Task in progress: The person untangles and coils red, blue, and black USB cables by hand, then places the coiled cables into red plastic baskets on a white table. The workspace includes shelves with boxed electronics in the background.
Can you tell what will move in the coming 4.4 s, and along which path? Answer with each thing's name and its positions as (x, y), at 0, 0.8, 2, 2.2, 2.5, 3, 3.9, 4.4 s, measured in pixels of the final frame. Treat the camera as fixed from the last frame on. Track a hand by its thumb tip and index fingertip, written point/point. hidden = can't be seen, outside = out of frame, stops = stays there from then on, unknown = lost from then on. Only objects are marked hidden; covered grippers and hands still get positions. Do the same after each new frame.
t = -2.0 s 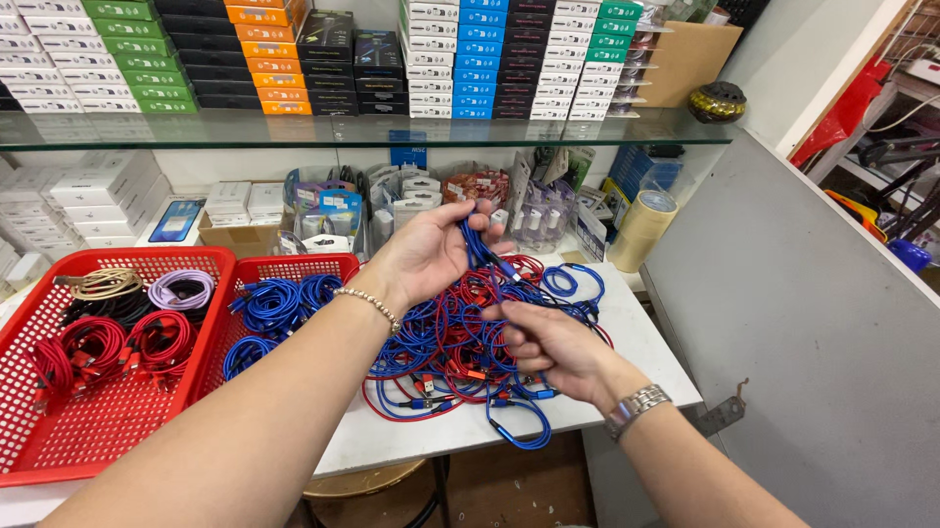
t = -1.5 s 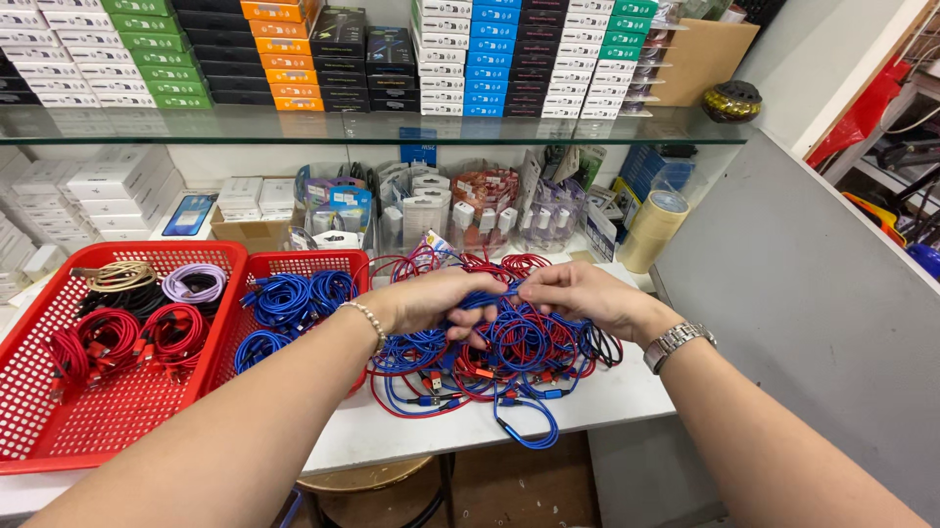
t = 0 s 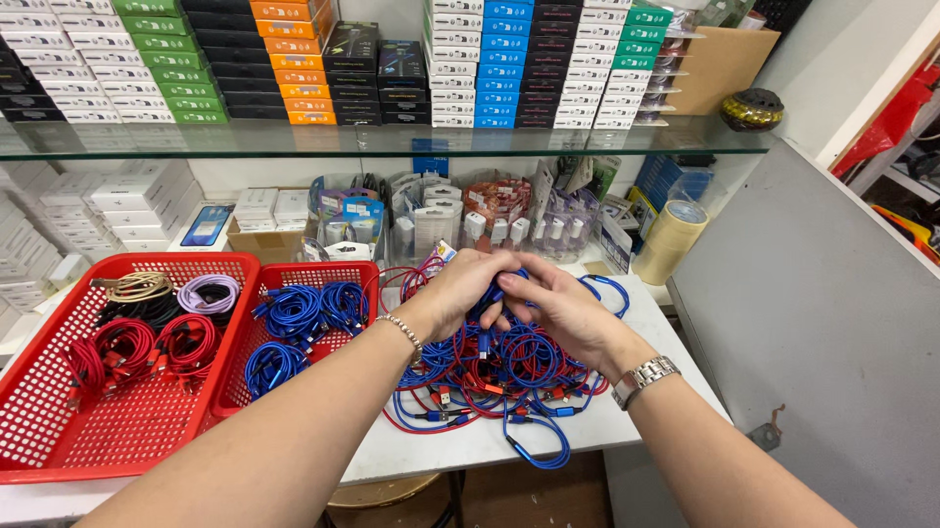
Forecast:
blue braided USB cable: (495, 290) (455, 270) (331, 377) (332, 379) (348, 377) stops
black USB cable: (613, 346) (613, 346) (613, 346) (613, 346) (613, 346) (617, 348) (625, 351) (581, 223)
left hand: (510, 259)/(521, 288) (445, 279)/(430, 277) (300, 379)/(309, 384) (306, 371)/(308, 386) (340, 317)/(347, 325) (476, 289)/(480, 294) (545, 294)/(545, 301) (558, 219)/(559, 212)
right hand: (504, 281)/(498, 265) (457, 265)/(467, 271) (330, 352)/(330, 347) (329, 364)/(330, 352) (344, 321)/(339, 312) (506, 293)/(511, 281) (614, 331)/(616, 343) (612, 191)/(592, 206)

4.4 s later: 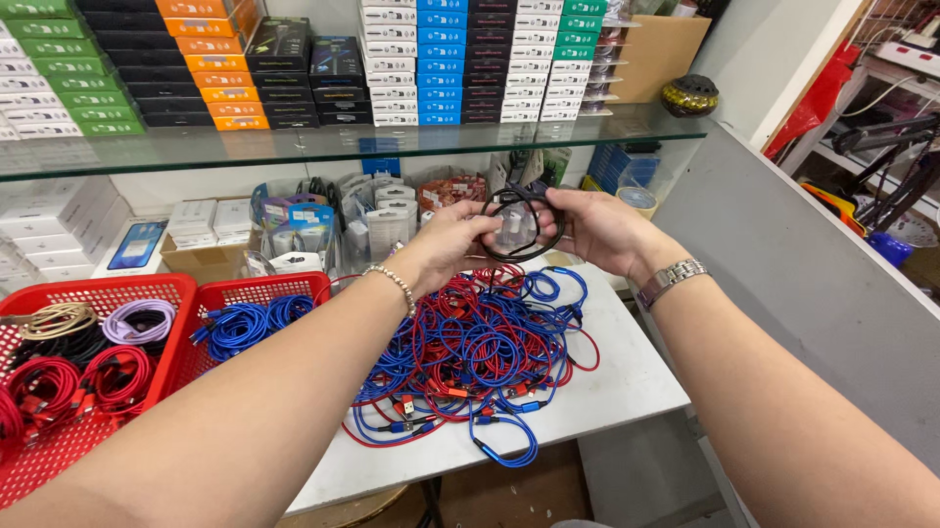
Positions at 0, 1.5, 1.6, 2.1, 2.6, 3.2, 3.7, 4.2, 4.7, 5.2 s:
black USB cable: (521, 224) (475, 300) (458, 277) (528, 317) (452, 262) (398, 302) (411, 239) (348, 289) (400, 239) (402, 293)
left hand: (499, 222)/(500, 214) (472, 282)/(503, 336) (427, 254)/(468, 290) (373, 231)/(386, 231) (385, 219)/(416, 244) (351, 247)/(362, 248) (375, 254)/(391, 275) (342, 219)/(366, 232) (338, 187)/(358, 180) (370, 307)/(357, 296)
right hand: (549, 190)/(531, 207) (494, 261)/(478, 265) (466, 288)/(454, 292) (547, 327)/(546, 336) (501, 236)/(480, 246) (463, 330)/(459, 350) (468, 220)/(458, 233) (378, 298)/(367, 327) (426, 274)/(410, 288) (480, 283)/(479, 292)

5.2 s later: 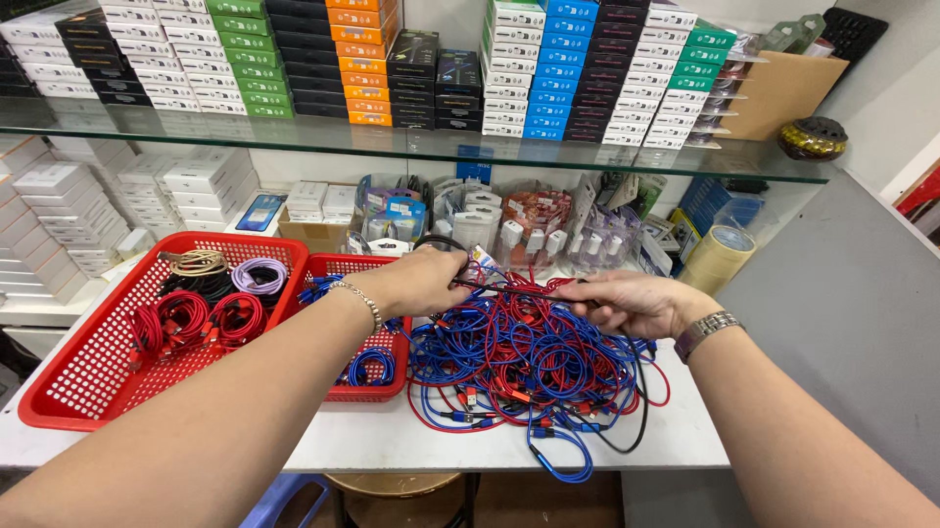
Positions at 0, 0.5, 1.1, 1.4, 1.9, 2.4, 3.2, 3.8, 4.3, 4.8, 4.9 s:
black USB cable: (492, 285) (506, 231) (384, 198) (403, 215) (463, 280) (388, 198) (483, 267) (461, 289) (494, 280) (495, 259) (494, 251)
left hand: (465, 291)/(453, 280) (471, 187)/(473, 201) (344, 135)/(357, 132) (418, 219)/(406, 221) (456, 247)/(450, 270) (368, 144)/(380, 142) (480, 224)/(469, 243) (473, 261)/(475, 287) (486, 273)/(487, 281) (484, 257)/(485, 264) (478, 249)/(483, 256)
right hand: (568, 287)/(565, 296) (551, 300)/(548, 316) (507, 348)/(505, 360) (567, 294)/(559, 297) (636, 268)/(633, 278) (448, 351)/(438, 384) (531, 295)/(523, 304) (489, 270)/(493, 269) (520, 275)/(505, 283) (513, 259)/(514, 253) (513, 249)/(511, 233)

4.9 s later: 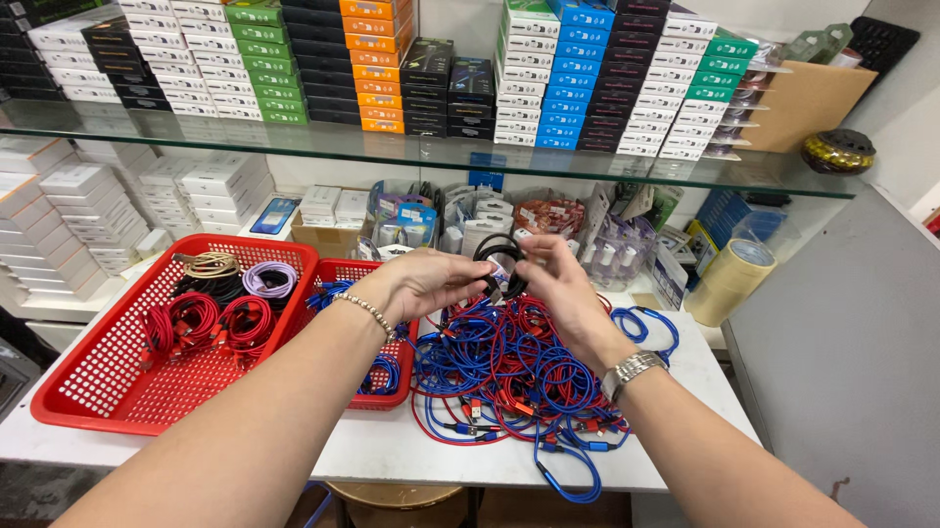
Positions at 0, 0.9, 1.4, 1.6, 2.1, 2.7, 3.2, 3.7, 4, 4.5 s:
black USB cable: (499, 264) (420, 258) (351, 262) (327, 256) (277, 272) (254, 266) (261, 268) (268, 271) stops
blue braided multi-head USB cable: (566, 381) (566, 381) (566, 381) (566, 381) (566, 381) (566, 381) (566, 381) (566, 381) (566, 381) (569, 336)
left hand: (485, 260)/(490, 267) (411, 265)/(413, 271) (345, 270)/(353, 273) (325, 265)/(326, 268) (267, 277)/(261, 274) (232, 261)/(240, 256) (266, 243)/(268, 242) (431, 271)/(434, 271) (506, 295)/(507, 298) (539, 328)/(532, 322)
right hand: (519, 262)/(518, 245) (453, 265)/(448, 270) (373, 261)/(367, 257) (345, 253)/(342, 250) (289, 262)/(289, 260) (272, 260)/(273, 260) (273, 248)/(283, 247) (438, 281)/(433, 281) (558, 335)/(559, 331) (598, 327)/(600, 334)

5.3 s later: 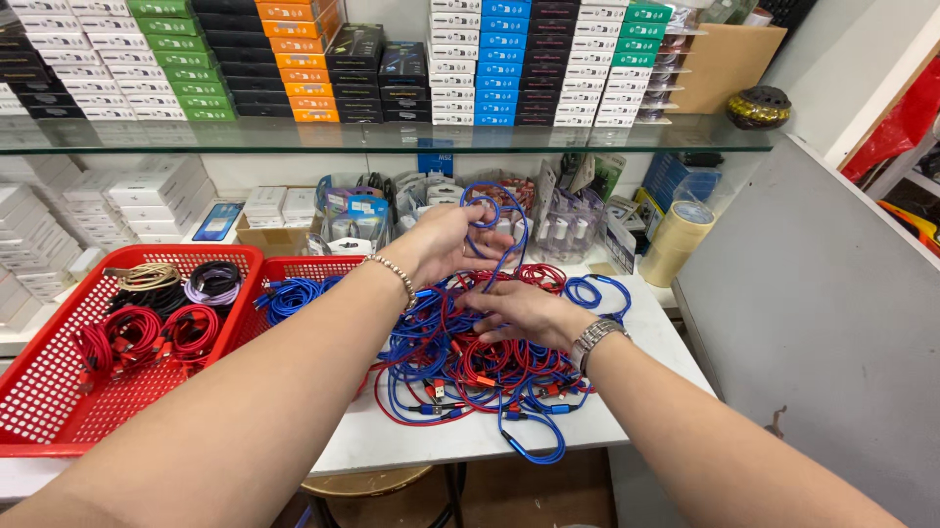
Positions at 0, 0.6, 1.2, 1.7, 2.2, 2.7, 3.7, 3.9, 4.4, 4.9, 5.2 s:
blue braided multi-head USB cable: (493, 235) (504, 223) (501, 238) (492, 215) (505, 207) (459, 233) (398, 261) (367, 280) (444, 308) (477, 223) (443, 242)
left hand: (479, 209)/(493, 220) (441, 312)/(437, 272) (466, 234)/(484, 245) (453, 297)/(448, 269) (468, 204)/(474, 227) (529, 240)/(529, 264) (357, 204)/(387, 203) (355, 240)/(368, 236) (492, 283)/(487, 311) (448, 222)/(454, 250) (438, 181)/(473, 191)
right hand: (477, 301)/(470, 303) (578, 156)/(565, 169) (527, 223)/(528, 236) (534, 197)/(536, 219) (553, 214)/(535, 232) (531, 232)/(545, 252) (559, 302)/(573, 337) (600, 364)/(628, 386) (537, 310)/(530, 327) (551, 220)/(538, 232) (479, 282)/(462, 288)

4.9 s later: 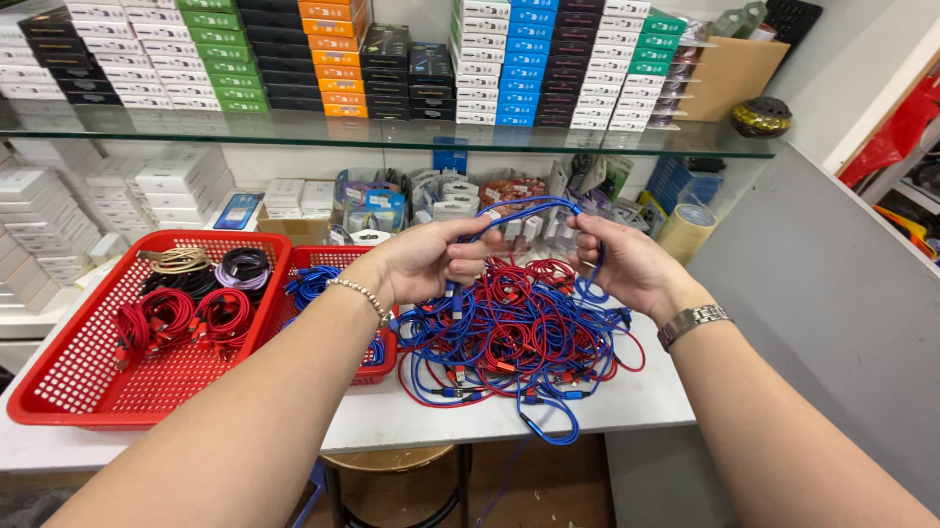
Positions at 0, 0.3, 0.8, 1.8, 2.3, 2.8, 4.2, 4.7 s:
blue braided multi-head USB cable: (514, 214) (478, 233) (501, 216) (434, 205) (473, 225) (448, 235) (422, 243) (403, 212)
left hand: (489, 213)/(495, 238) (479, 175)/(510, 185) (498, 167)/(521, 172) (435, 162)/(451, 173) (464, 170)/(484, 187) (447, 210)/(454, 246) (422, 199)/(422, 222) (402, 176)/(414, 185)
right hand: (580, 213)/(567, 225) (506, 272)/(489, 278) (505, 267)/(489, 273) (459, 299)/(441, 327) (504, 209)/(495, 220) (493, 194)/(488, 209) (565, 227)/(547, 229) (454, 279)/(430, 281)

